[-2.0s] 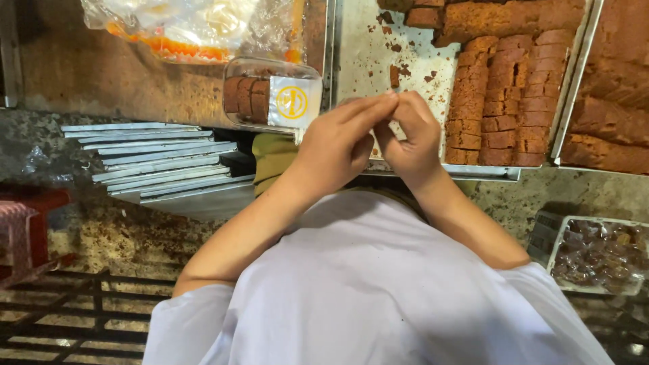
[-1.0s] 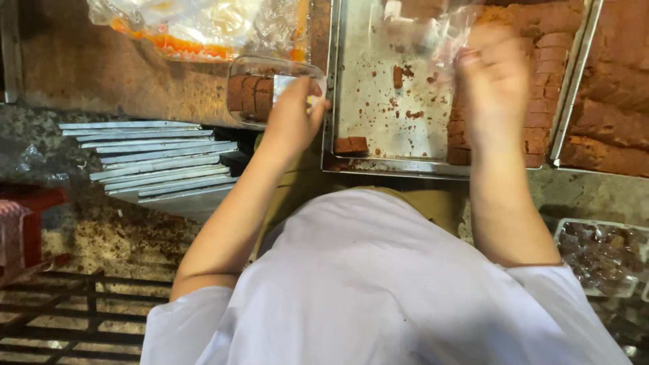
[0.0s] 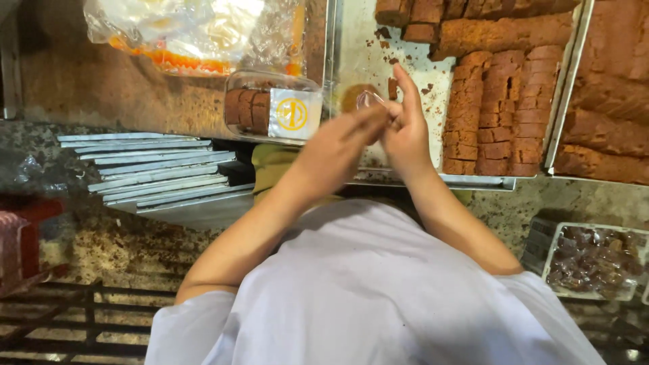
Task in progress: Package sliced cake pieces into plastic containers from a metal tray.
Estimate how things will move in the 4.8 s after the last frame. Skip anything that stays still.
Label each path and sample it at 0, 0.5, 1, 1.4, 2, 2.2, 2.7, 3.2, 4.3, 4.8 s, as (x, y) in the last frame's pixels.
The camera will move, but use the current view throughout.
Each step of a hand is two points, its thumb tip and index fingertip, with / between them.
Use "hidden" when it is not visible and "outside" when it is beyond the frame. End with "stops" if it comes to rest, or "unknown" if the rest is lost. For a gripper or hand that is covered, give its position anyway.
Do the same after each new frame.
brown cake slice: hidden hidden hidden (386, 73) (363, 118) (355, 115) hidden hidden hidden hidden
brown cake slice: hidden hidden hidden (372, 92) (372, 92) (372, 92) (372, 92) (387, 73) hidden hidden
row of cake slices: (393, 10) outside (359, 32) hidden hidden hidden hidden hidden hidden hidden
clear plastic bag with yellow logo: (293, 114) (293, 114) (293, 114) (291, 106) (345, 116) (353, 115) hidden hidden hidden hidden
clear plastic bag with yellow logo: hidden hidden hidden hidden hidden hidden hidden hidden (292, 103) (349, 118)
left hand: (362, 136)/(383, 110) (375, 159)/(390, 134) (375, 157)/(386, 133) (318, 122)/(314, 119) (345, 124)/(360, 84) (349, 125)/(361, 82) (311, 130)/(319, 121) (314, 122)/(323, 110) (311, 119)/(310, 116) (347, 132)/(361, 96)
right hand: (373, 114)/(388, 69) outside (347, 50)/(363, 15) (393, 71)/(394, 58) (359, 128)/(363, 106) (364, 131)/(360, 109) (438, 75)/(448, 40) (379, 94)/(388, 67) (376, 102)/(376, 88) (356, 130)/(369, 114)

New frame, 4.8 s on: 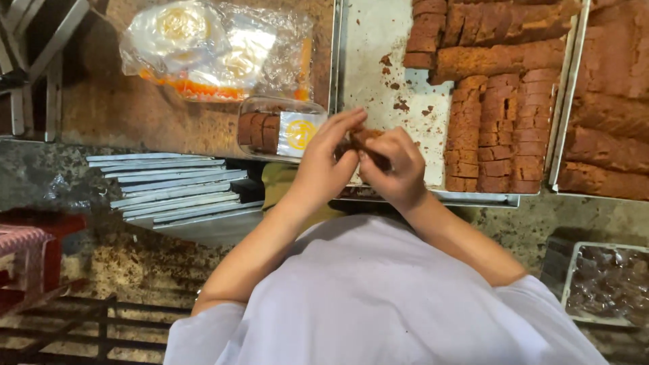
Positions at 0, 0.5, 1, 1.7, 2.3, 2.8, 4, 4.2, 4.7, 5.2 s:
brown cake slice: (376, 144) (376, 144) (376, 144) (360, 125) hidden hidden hidden hidden hidden hidden
brown cake slice: (374, 158) (374, 158) (374, 158) (374, 158) (374, 158) (382, 122) hidden hidden hidden hidden
brown cake slice: (373, 175) (373, 175) (373, 175) (373, 175) (373, 175) (373, 175) (373, 175) (362, 170) (368, 149) (366, 137)
clear plastic bag with yellow logo: (355, 140) (456, 48) hidden hidden hidden hidden hidden hidden hidden hidden
clear plastic bag with yellow logo: (300, 134) (299, 132) (305, 128) (328, 130) hidden hidden hidden hidden hidden hidden
clear plastic bag with yellow logo: hidden hidden hidden (297, 132) (302, 132) (313, 134) hidden hidden hidden hidden
clear plastic bag with yellow logo: hidden hidden hidden hidden hidden hidden (303, 130) (303, 128) (359, 152) (360, 146)
left hand: (353, 153)/(366, 121) (331, 148)/(343, 139) (316, 145)/(320, 136) (331, 152)/(341, 125) (321, 151)/(326, 143) (335, 145)/(344, 128) (319, 145)/(319, 146) (317, 144)/(320, 138) (353, 160)/(368, 130) (352, 151)/(371, 117)
right hand: (361, 151)/(372, 136) (448, 110)/(454, 85) (408, 108)/(407, 98) (353, 140)/(364, 123) (412, 128)/(421, 83) (379, 137)/(401, 117) (384, 157)/(389, 151) (364, 181)/(370, 162) (367, 161)/(369, 130) (362, 160)/(366, 153)

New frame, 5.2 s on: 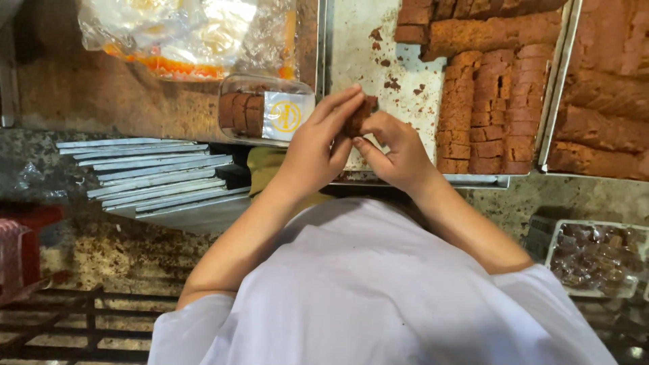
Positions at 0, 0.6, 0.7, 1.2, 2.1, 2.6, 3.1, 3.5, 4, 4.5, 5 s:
brown cake slice: (358, 117) (355, 139) (356, 135) (363, 178) (499, 9) hidden hidden hidden hidden hidden hidden
row of cake slices: (414, 21) (414, 21) (414, 21) (414, 21) (414, 21) (404, 24) (374, 149) stops
brown cake slice: hidden hidden hidden hidden hidden hidden (370, 105) (357, 122) hidden hidden hidden
brown cake slice: hidden hidden hidden hidden hidden hidden hidden hidden (366, 109) (355, 81) (357, 119)
clear plastic bag with yellow logo: (351, 127) (350, 145) (343, 155) (358, 179) (500, 8) hidden hidden hidden hidden hidden hidden
clear plastic bag with yellow logo: (286, 116) (286, 116) (286, 116) (286, 116) (287, 113) (288, 113) (307, 111) (343, 133) (394, 34) hidden hidden
clear plastic bag with yellow logo: hidden hidden hidden hidden hidden hidden hidden (284, 118) (284, 118) (287, 107) (357, 117)
left hand: (342, 132)/(363, 95) (348, 141)/(362, 110) (340, 134)/(347, 102) (359, 140)/(361, 126) (308, 136)/(311, 126) (296, 142)/(302, 137) (324, 141)/(326, 135) (337, 142)/(350, 109) (329, 135)/(336, 120) (308, 127)/(312, 114) (350, 150)/(369, 128)
right hand: (353, 141)/(358, 133) (361, 139)/(349, 126) (363, 146)/(355, 127) (375, 174)/(361, 151) (459, 6)/outside outside (367, 114)/(366, 95) (354, 133)/(373, 117) (397, 96)/(411, 48) (355, 99)/(370, 78) (375, 127)/(367, 87)

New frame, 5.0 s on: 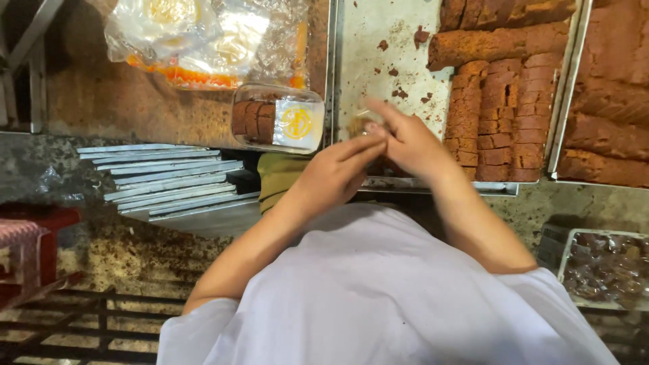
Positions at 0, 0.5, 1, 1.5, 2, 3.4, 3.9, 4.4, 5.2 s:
brown cake slice: hidden (385, 129) (377, 122) (393, 145) hidden hidden hidden hidden hidden
brown cake slice: hidden hidden hidden hidden hidden (381, 111) (392, 131) hidden hidden
brown cake slice: hidden hidden hidden hidden hidden hidden hidden (392, 157) (376, 134)
clear plastic bag with yellow logo: (297, 123) (299, 116) (352, 137) (391, 139) hidden hidden hidden hidden hidden
clear plastic bag with yellow logo: hidden hidden hidden hidden hidden (294, 123) (294, 123) (299, 117) (339, 119)
left hand: (356, 156)/(375, 134) (319, 131)/(318, 128) (360, 143)/(371, 118) (358, 153)/(372, 137) (317, 135)/(318, 133) (331, 141)/(342, 120) (374, 158)/(394, 136) (322, 135)/(320, 135) (355, 150)/(364, 117)
right hand: (380, 134)/(372, 95) (384, 122)/(379, 108) (376, 142)/(390, 107) (411, 132)/(396, 98) (362, 137)/(351, 123) (382, 126)/(396, 104) (393, 126)/(391, 103) (386, 151)/(395, 142) (384, 145)/(386, 129)

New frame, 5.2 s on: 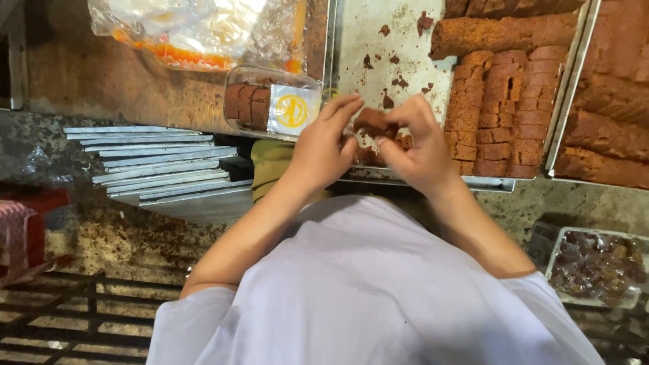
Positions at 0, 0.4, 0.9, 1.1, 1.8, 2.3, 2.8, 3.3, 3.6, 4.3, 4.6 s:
brown cake slice: hidden hidden (401, 145) (387, 153) (409, 122) (389, 133) hidden hidden hidden hidden hidden
clear plastic bag with yellow logo: (337, 105) (386, 119) hidden hidden hidden hidden hidden hidden hidden hidden hidden
clear plastic bag with yellow logo: (292, 111) (292, 111) (295, 101) (296, 103) (337, 105) (375, 107) hidden hidden hidden hidden hidden
clear plastic bag with yellow logo: hidden hidden hidden hidden (293, 109) (293, 109) (293, 100) (296, 100) (321, 115) hidden hidden
left hand: (352, 139)/(363, 105) (379, 158)/(400, 134) (316, 121)/(318, 117) (310, 122)/(310, 114) (360, 140)/(376, 105) (372, 147)/(395, 122) (314, 123)/(316, 119) (315, 124)/(317, 116) (338, 133)/(344, 122) (331, 134)/(341, 116) (319, 125)/(314, 125)
right hand: (382, 135)/(385, 118) (387, 128)/(390, 96) (415, 127)/(421, 110) (386, 165)/(391, 141) (410, 137)/(430, 115) (386, 144)/(390, 105) (444, 78)/(492, 34) (409, 119)/(429, 80) (426, 88)/(437, 66) (451, 89)/(460, 76) (390, 120)/(402, 108)

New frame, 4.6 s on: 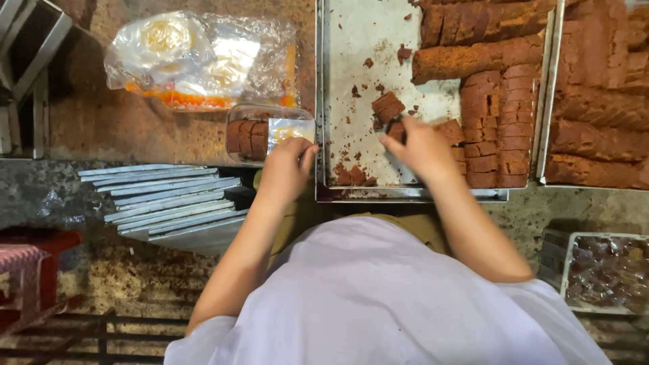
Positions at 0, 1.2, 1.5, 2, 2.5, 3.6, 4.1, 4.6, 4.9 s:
brown cake slice: (387, 106) (389, 109) (383, 116) (353, 148) hidden hidden hidden hidden hidden
brown cake slice: hidden hidden hidden (373, 120) (373, 120) (366, 149) hidden hidden hidden
brown cake slice: hidden (448, 133) (448, 133) (448, 133) (448, 133) (448, 133) (411, 135) (368, 137) (362, 152)
clear plastic bag with yellow logo: hidden (292, 137) (292, 134) (319, 112) hidden hidden hidden hidden hidden
clear plastic bag with yellow logo: hidden hidden hidden (289, 141) (287, 138) (344, 123) hidden hidden hidden
clear plastic bag with yellow logo: hidden hidden hidden hidden hidden (289, 138) (292, 136) (328, 145) (355, 149)
left hand: (315, 153)/(311, 153) (314, 158)/(318, 151) (312, 158)/(313, 156) (337, 159)/(354, 127) (301, 162)/(313, 147) (350, 164)/(366, 136) (311, 156)/(310, 154) (338, 165)/(347, 138) (352, 159)/(364, 133)
right hand: (381, 144)/(391, 132) (397, 112)/(401, 87) (383, 136)/(384, 117) (351, 160)/(348, 131) (380, 113)/(389, 82) (361, 151)/(358, 124) (424, 148)/(430, 115) (376, 140)/(387, 125) (363, 164)/(362, 136)

